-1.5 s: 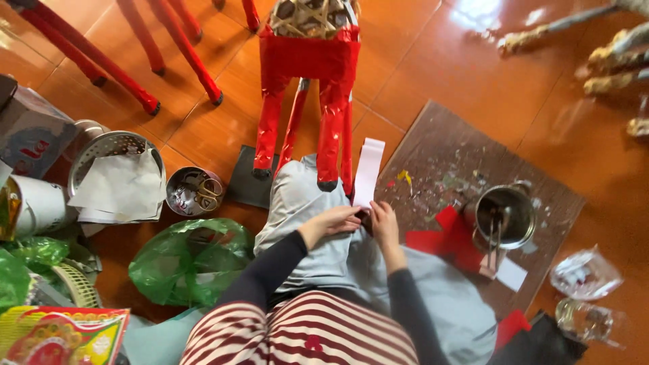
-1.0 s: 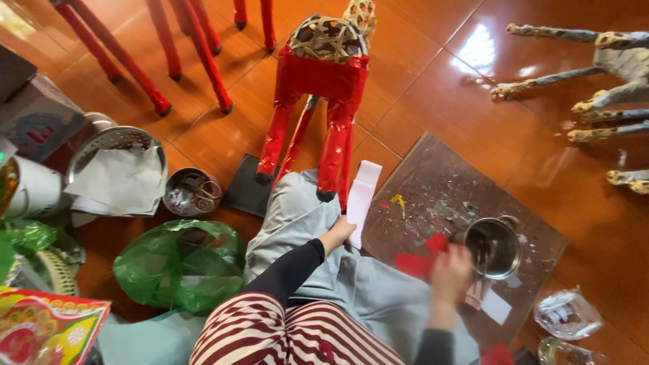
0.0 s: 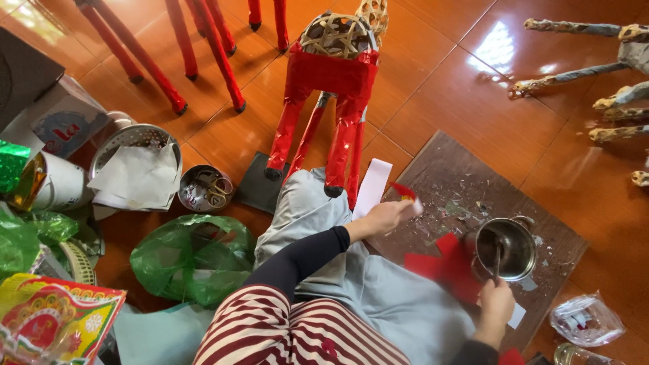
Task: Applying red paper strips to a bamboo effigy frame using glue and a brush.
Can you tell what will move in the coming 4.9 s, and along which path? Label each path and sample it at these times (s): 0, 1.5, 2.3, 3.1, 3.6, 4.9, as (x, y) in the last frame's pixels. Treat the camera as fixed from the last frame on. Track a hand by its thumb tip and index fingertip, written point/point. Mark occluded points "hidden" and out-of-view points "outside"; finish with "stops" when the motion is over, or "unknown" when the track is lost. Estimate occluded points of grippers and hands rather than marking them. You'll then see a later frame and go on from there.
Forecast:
glue brush: (497, 262) (396, 265) (426, 247) (425, 211) (428, 226) (496, 265)
red paper strip with white back: (408, 198) (407, 228) (403, 230) (402, 230) (400, 233) (406, 224)
left hand: (399, 214)/(407, 205) (385, 246)/(390, 249) (388, 242)/(395, 245) (386, 244)/(391, 244) (385, 247)/(390, 247) (386, 233)/(388, 233)
right hand: (488, 283)/(494, 280) (390, 301)/(401, 285) (419, 281)/(430, 267) (423, 247)/(429, 229) (421, 255)/(430, 243) (449, 271)/(459, 258)

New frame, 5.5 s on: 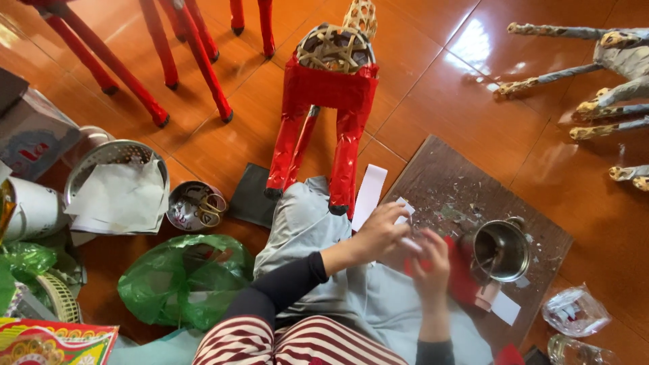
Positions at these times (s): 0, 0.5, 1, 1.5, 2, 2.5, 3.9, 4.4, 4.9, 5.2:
glue brush: (491, 266) (491, 266) (491, 266) (491, 266) (491, 266) (491, 266) (474, 251) (410, 212) (381, 265) (409, 252)
red paper strip with white back: (408, 228) (358, 131) (329, 61) (331, 65) (333, 70) (333, 79) (322, 63) stops
red paper strip with white back: hidden (367, 217) (367, 217) (367, 217) (367, 217) (367, 217) (407, 215) stops
left hand: (404, 242)/(409, 231) (306, 119)/(308, 117) (273, 77)/(279, 45) (278, 77)/(288, 52) (292, 93)/(293, 64) (281, 89)/(300, 90) (370, 239)/(365, 223) (369, 238)/(377, 237) (373, 238)/(377, 240) (374, 235)/(381, 238)
right hand: (413, 251)/(419, 238) (409, 157)/(406, 155) (380, 85)/(374, 93) (372, 94)/(377, 69) (377, 98)/(376, 81) (372, 102)/(374, 84) (462, 280)/(460, 271) (408, 246)/(415, 226) (380, 308)/(385, 288) (406, 294)/(410, 277)

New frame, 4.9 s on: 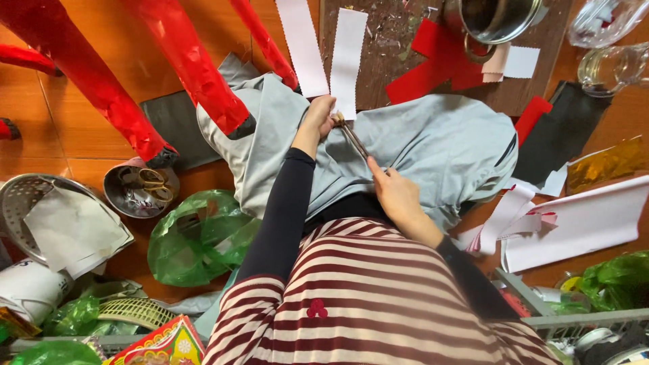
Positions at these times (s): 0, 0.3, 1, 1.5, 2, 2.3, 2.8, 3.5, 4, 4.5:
bamboo horse effigy frame with red legs: (101, 15) (101, 15) (101, 15) (101, 15) (101, 15) (101, 15) (101, 15) (101, 15) (101, 15) outside
glue brush: (353, 139) (376, 105) (360, 59) (457, 63) (451, 54) stops
red paper strip with white back: (347, 63) (343, 62) (347, 80) (339, 104) (343, 106) (314, 139) outside outside outside outside
left hand: (336, 98)/(340, 96) (333, 97)/(342, 93) (335, 106)/(344, 105) (329, 117)/(339, 118) (341, 88)/(347, 102) (331, 120)/(326, 106) outside outside outside outside
right hand: (376, 179)/(371, 158) (395, 150)/(391, 129) (362, 100)/(366, 77) (474, 69)/(456, 61) (362, 114)/(362, 107) (359, 109)/(347, 112) outside outside outside outside

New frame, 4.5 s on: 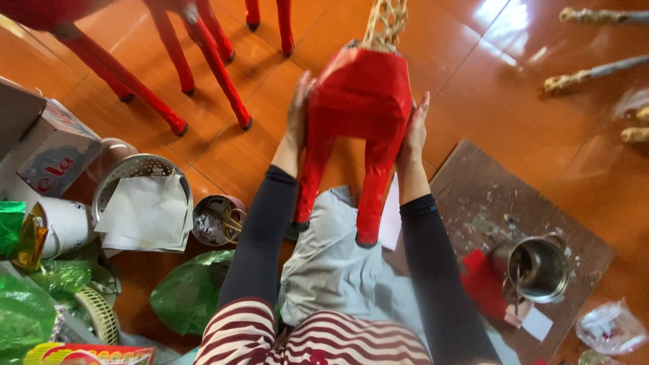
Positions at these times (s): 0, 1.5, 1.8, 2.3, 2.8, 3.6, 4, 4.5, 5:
bamboo horse effigy frame with red legs: (362, 93) (396, 146) (385, 149) (406, 167) stops
glue brush: (518, 284) (518, 284) (518, 284) (518, 284) (518, 284) (518, 284) (518, 284) (518, 284) (540, 285)
stack of white-backed paper strips: (390, 216) (390, 216) (390, 216) (397, 222) (387, 211) (400, 241) (437, 277) (437, 274) (434, 267)
left hand: (299, 84)/(310, 73) (332, 207)/(331, 200) (325, 197)/(323, 190) (393, 264)/(396, 256) (384, 228)/(364, 210) (397, 257)/(398, 250) (408, 287)/(414, 277) (414, 274)/(414, 273) (411, 273)/(410, 271)
right hand: (424, 107)/(425, 94) (361, 231)/(359, 226) (371, 241)/(380, 231) (392, 294)/(393, 287) (409, 311)/(406, 303) (422, 282)/(405, 276) (468, 278)/(470, 266) (553, 313)/(526, 292) (538, 297)/(547, 293)

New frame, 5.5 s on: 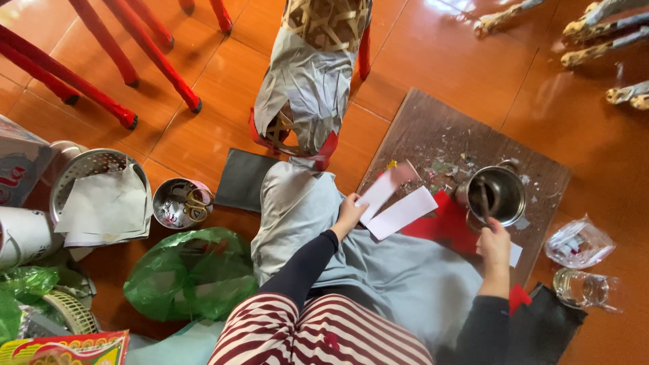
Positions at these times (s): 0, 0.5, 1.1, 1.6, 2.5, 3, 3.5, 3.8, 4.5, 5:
glue brush: (485, 201) (407, 203) (378, 202) (386, 229) (404, 178) (480, 208) (484, 215) stops
red paper strip with white back: (385, 190) (377, 188) (374, 186) (378, 179) (375, 185) (382, 201) (381, 196) (375, 200) (318, 164) (302, 146)
left hand: (370, 203)/(364, 203) (367, 207)/(364, 203) (363, 206)/(367, 210) (362, 197)/(367, 200) (361, 204)/(367, 208) (379, 199)/(388, 201) (373, 185)/(383, 186) (364, 190)/(372, 195) (263, 164)/(266, 159) (244, 110)/(256, 99)
right hand: (482, 229)/(482, 219) (411, 240)/(416, 224) (382, 246)/(385, 227) (389, 271)/(392, 255) (402, 209)/(407, 196) (475, 224)/(490, 211) (382, 208)/(378, 205) (391, 199)/(391, 198) (372, 166)/(370, 159) (354, 140)/(350, 137)

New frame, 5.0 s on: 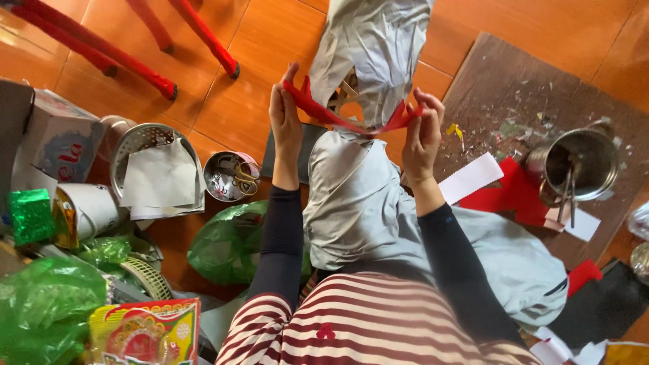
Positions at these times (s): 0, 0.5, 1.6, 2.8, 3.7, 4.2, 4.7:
glue brush: (568, 190) (568, 190) (568, 190) (568, 190) (584, 165) (544, 175) (452, 154)
red paper strip with white back: (353, 126) (355, 121) (352, 120) (347, 112) stops
red paper strip with white back: hidden hidden hidden hidden (447, 179) (424, 150) (428, 154)
left hand: (286, 89)/(298, 74) (301, 82)/(309, 83) (302, 100)/(303, 66) (285, 60)/(279, 42) (412, 181)/(410, 180) (400, 174)/(405, 167) (405, 180)/(414, 170)
right hand: (415, 114)/(409, 111) (413, 96)/(404, 102) (370, 122)/(404, 80) (417, 76)/(428, 53) (568, 196)/(583, 181) (539, 207)/(530, 202) (456, 192)/(458, 169)

